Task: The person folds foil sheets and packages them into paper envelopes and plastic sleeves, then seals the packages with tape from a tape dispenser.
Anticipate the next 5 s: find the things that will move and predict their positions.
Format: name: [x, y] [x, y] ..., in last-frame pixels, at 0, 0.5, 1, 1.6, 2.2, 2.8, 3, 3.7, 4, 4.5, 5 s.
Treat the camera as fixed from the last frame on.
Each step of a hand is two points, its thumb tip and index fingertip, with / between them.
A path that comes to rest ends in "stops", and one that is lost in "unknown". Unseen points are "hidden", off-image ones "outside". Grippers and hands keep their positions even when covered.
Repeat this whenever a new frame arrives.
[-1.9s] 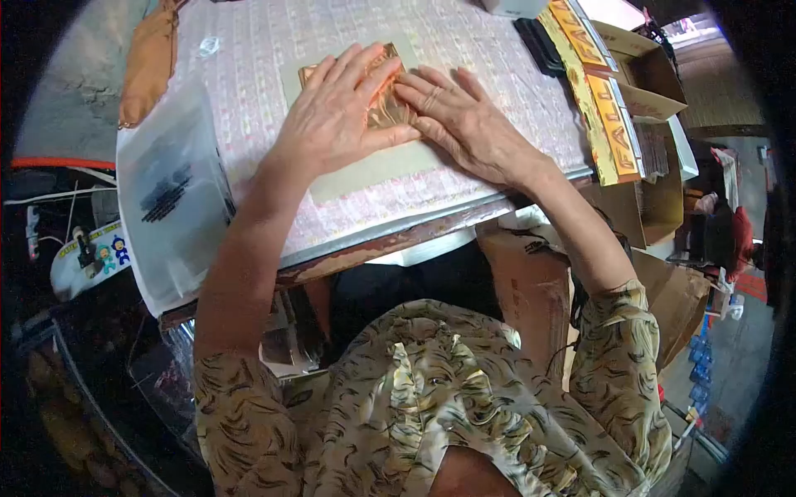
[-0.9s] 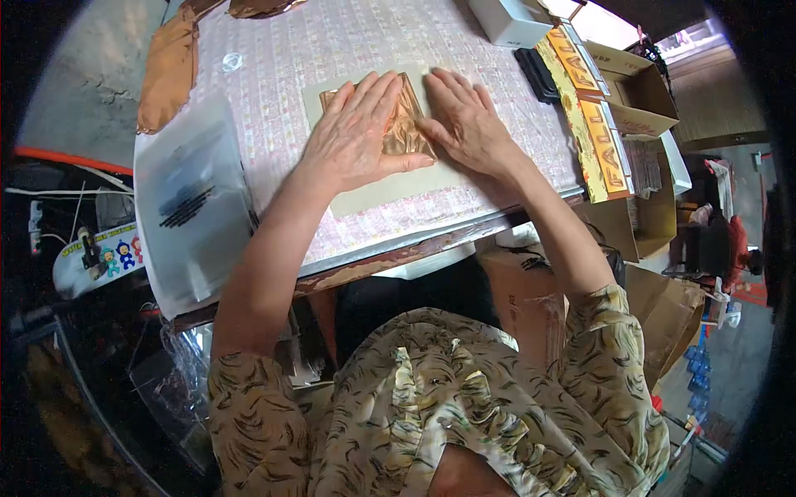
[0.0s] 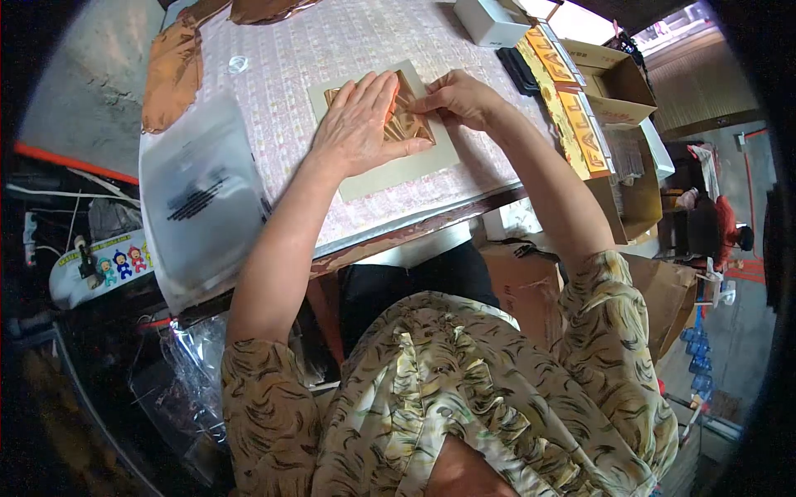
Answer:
folded copper foil sheet: [397, 114] [406, 103] [492, 101] [471, 151] [487, 170] [518, 185] [512, 203] [481, 235] [471, 241] [455, 212] [447, 200]
cream backing card with hang slot: [394, 170] [416, 162] [470, 153] [472, 236] [483, 248] [469, 236] [469, 252] [437, 277] [427, 284] [458, 291] [457, 271]
left hand: [425, 157]/[389, 76] [374, 57]/[344, 33] [444, 75]/[448, 106] [429, 132]/[440, 153] [440, 148]/[448, 161] [437, 174]/[461, 122] [433, 184]/[465, 145] [426, 226]/[445, 208] [426, 212]/[418, 198] [376, 145]/[359, 101] [407, 168]/[401, 160]
right hand: [411, 107]/[412, 106] [442, 101]/[446, 104] [508, 126]/[489, 112] [506, 154]/[498, 150] [519, 179]/[513, 176] [525, 192]/[514, 185] [518, 197]/[509, 187] [505, 214]/[493, 205] [495, 220]/[486, 211] [494, 201]/[489, 195] [490, 194]/[489, 197]

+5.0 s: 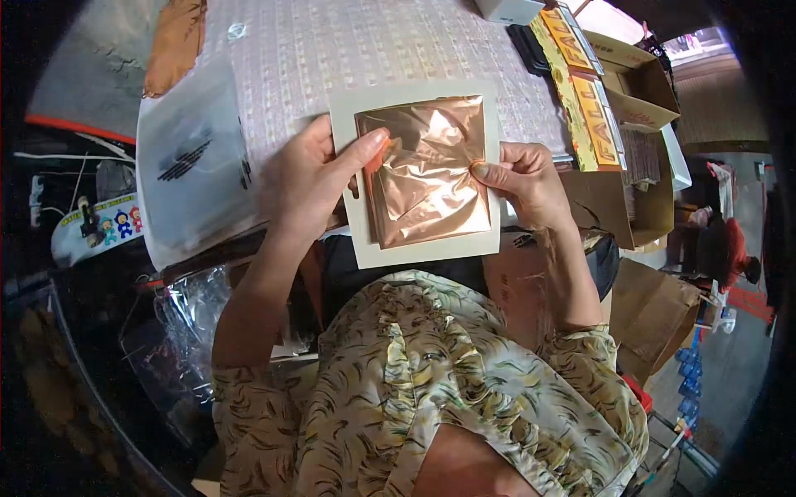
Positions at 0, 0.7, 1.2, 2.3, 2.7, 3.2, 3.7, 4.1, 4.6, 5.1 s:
folded copper foil sheet: [425, 171] [435, 133] [442, 150] [471, 199] [461, 201] [490, 149] [457, 129] [462, 127] [504, 106] [477, 113]
cream backing card with hang slot: [429, 250] [427, 211] [439, 229] [462, 272] [450, 275] [468, 223] [446, 206] [454, 206] [483, 164] [466, 174]
clear plastic sleeve with printed warning: hidden hidden hidden hidden hidden [185, 165] [189, 170] [189, 168] [339, 100] [327, 77]
left hand: [379, 133]/[379, 126] [395, 143]/[394, 135] [400, 164]/[396, 153] [484, 114]/[483, 104] [455, 131]/[460, 117] [201, 193]/[200, 178] [199, 200]/[194, 188] [189, 171]/[187, 173] [363, 81]/[347, 76] [370, 120]/[347, 110]
right hand: [475, 169]/[475, 173] [480, 138]/[482, 145] [484, 158]/[485, 161] [511, 207]/[506, 201] [500, 206]/[492, 198] [524, 167]/[518, 161] [498, 144]/[490, 140] [506, 143]/[495, 135] [541, 124]/[540, 126] [517, 124]/[520, 131]

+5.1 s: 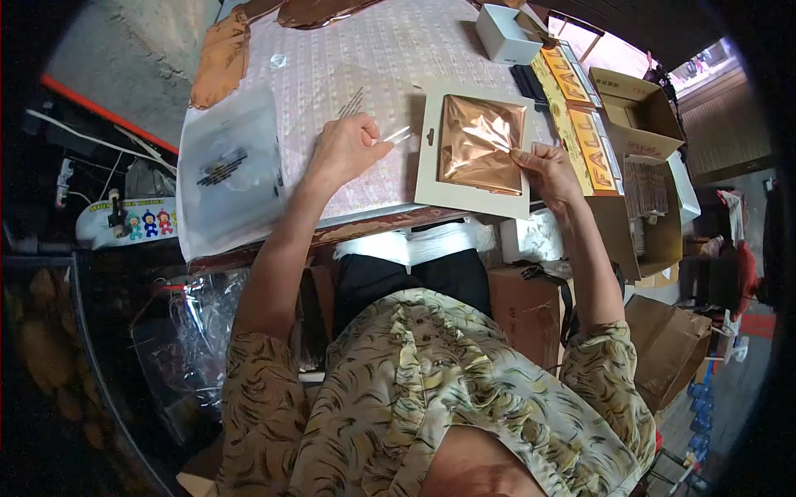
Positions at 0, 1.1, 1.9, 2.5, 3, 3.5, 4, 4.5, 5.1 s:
folded copper foil sheet: [480, 144] [473, 138] [448, 133] [427, 129] [393, 124] [393, 135] [396, 166] [409, 149] [449, 143]
cream backing card with hang slot: [470, 199] [467, 188] [444, 183] [423, 179] [401, 180] [375, 208] [379, 238] [390, 223] [429, 209]
clear plastic sleeve with printed warning: [354, 109] [372, 114] [372, 117] [368, 128] [376, 130] [363, 138] [376, 163] [394, 149] [439, 142]
left hand: [388, 148]/[369, 138] [397, 148]/[389, 148] [401, 148]/[394, 149] [393, 141]/[384, 104] [406, 149]/[397, 101] [324, 143]/[358, 111] [431, 153]/[449, 147] [374, 159]/[414, 139] [367, 179]/[362, 171]
right hand: [515, 153]/[518, 159] [503, 140]/[530, 150] [478, 135]/[496, 143] [459, 132]/[484, 141] [420, 126]/[437, 134] [441, 149]/[435, 150] [438, 178]/[432, 180] [452, 167]/[445, 168] [494, 160]/[486, 157]

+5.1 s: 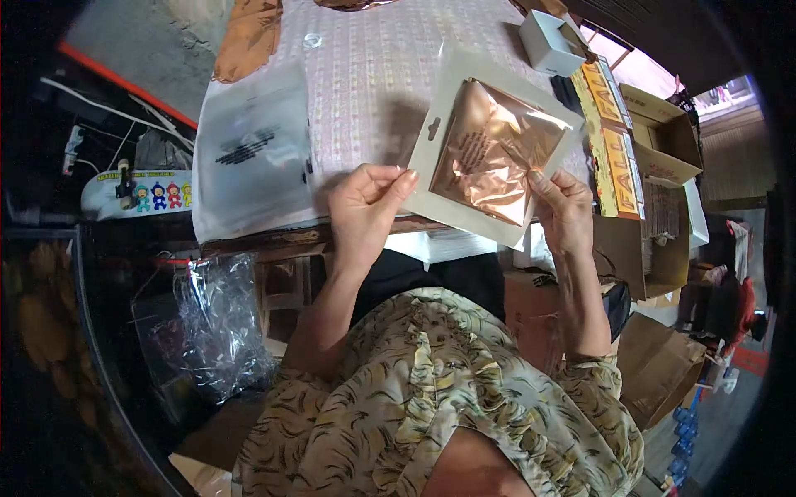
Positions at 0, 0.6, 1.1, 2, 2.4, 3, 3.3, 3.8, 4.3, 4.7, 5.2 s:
folded copper foil sheet: [495, 152] [504, 175] [488, 173] [483, 149] [464, 137] [478, 162] [473, 165] [465, 159] [461, 158] [446, 162] [430, 132]
cream backing card with hang slot: [468, 216] [473, 241] [449, 235] [457, 219] [454, 212] [462, 233] [461, 237] [459, 231] [462, 232] [451, 236] [435, 183]
clear plastic sleeve with printed warning: [485, 149] [496, 172] [473, 171] [478, 149] [462, 139] [475, 162] [473, 165] [468, 160] [469, 160] [455, 165] [436, 136]
left hand: [408, 178]/[403, 169] [437, 207]/[440, 131] [442, 175]/[495, 166] [426, 147]/[436, 140] [426, 156]/[427, 145] [439, 184]/[440, 162] [449, 189]/[447, 160] [443, 181]/[441, 152] [453, 214]/[449, 168] [399, 145]/[404, 144] [378, 120]/[365, 89]
right hand: [535, 175]/[528, 169] [539, 196]/[533, 191] [519, 201]/[513, 197] [523, 166]/[518, 172] [544, 156]/[562, 133] [529, 182]/[521, 173] [518, 187]/[517, 175] [511, 215]/[513, 207] [500, 216]/[500, 200] [514, 178]/[504, 181] [510, 133]/[513, 117]

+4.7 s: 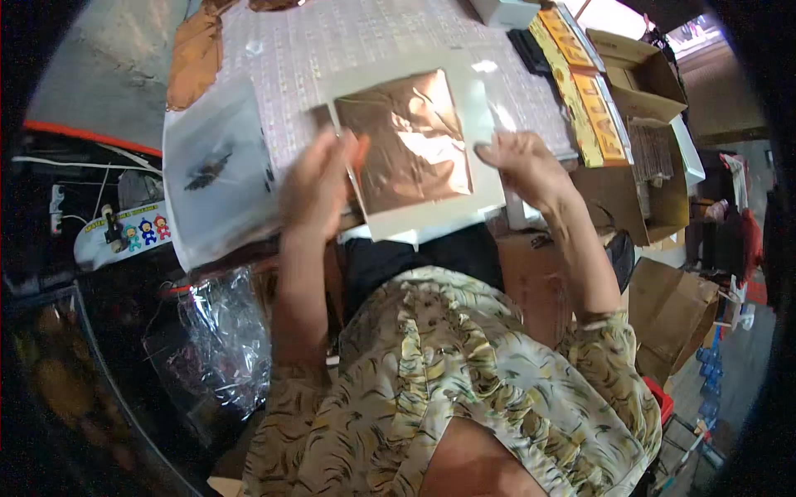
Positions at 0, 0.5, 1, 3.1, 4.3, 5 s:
folded copper foil sheet: [403, 140] [383, 113] [383, 110] hidden [396, 89] [393, 81]
cream backing card with hang slot: [425, 216] [397, 164] [387, 166] hidden [415, 121] [407, 120]
clear plastic sleeve with printed warning: [413, 142] [390, 116] [386, 112] hidden [402, 97] [395, 90]
left hand: [349, 134]/[357, 131] [325, 113]/[307, 85] [372, 130]/[362, 84] unknown
right hand: [478, 143]/[469, 149] [467, 96]/[468, 80] [389, 130]/[407, 78] unknown

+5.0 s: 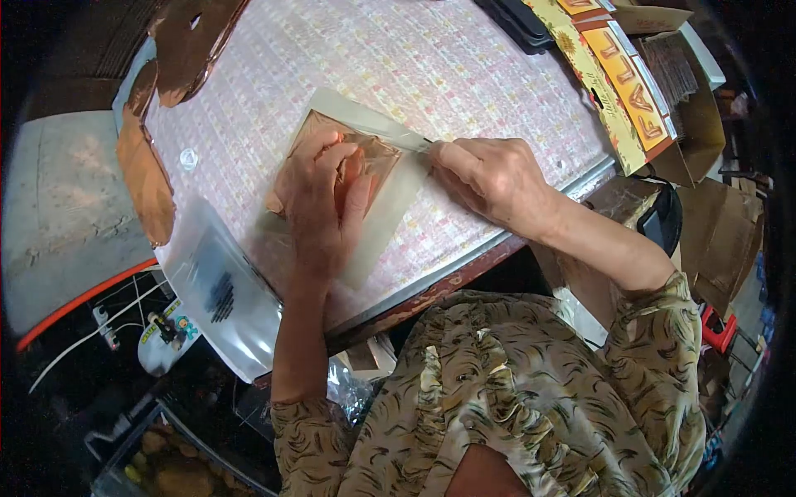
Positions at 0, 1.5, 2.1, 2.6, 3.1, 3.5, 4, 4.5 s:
folded copper foil sheet: [345, 168] [328, 165] [340, 170] [339, 174] [335, 178] [343, 195] [334, 168] [350, 204]
cream backing card with hang slot: [386, 209] [376, 229] [379, 234] [377, 229] [374, 229] [375, 222] [368, 220] [397, 223]
clear plastic sleeve with printed warning: [353, 180] [343, 182] [351, 181] [350, 183] [345, 185] [355, 197] [346, 166] [360, 201]
thin translucent straw: [404, 149] [400, 202] [399, 203] [394, 205] [402, 202] [467, 214] [503, 211] [481, 187]
left hand: [358, 176]/[352, 145] [379, 182]/[370, 147] [373, 178]/[361, 141] [372, 160]/[343, 125] [368, 160]/[341, 127] [375, 146]/[335, 130] [339, 110]/[294, 119] [323, 156]/[296, 129]
right hand: [443, 173]/[440, 159] [427, 191]/[427, 180] [428, 191]/[429, 181] [427, 194]/[426, 181] [433, 195]/[434, 183] [497, 226]/[498, 219] [525, 229]/[526, 222] [531, 171]/[533, 160]

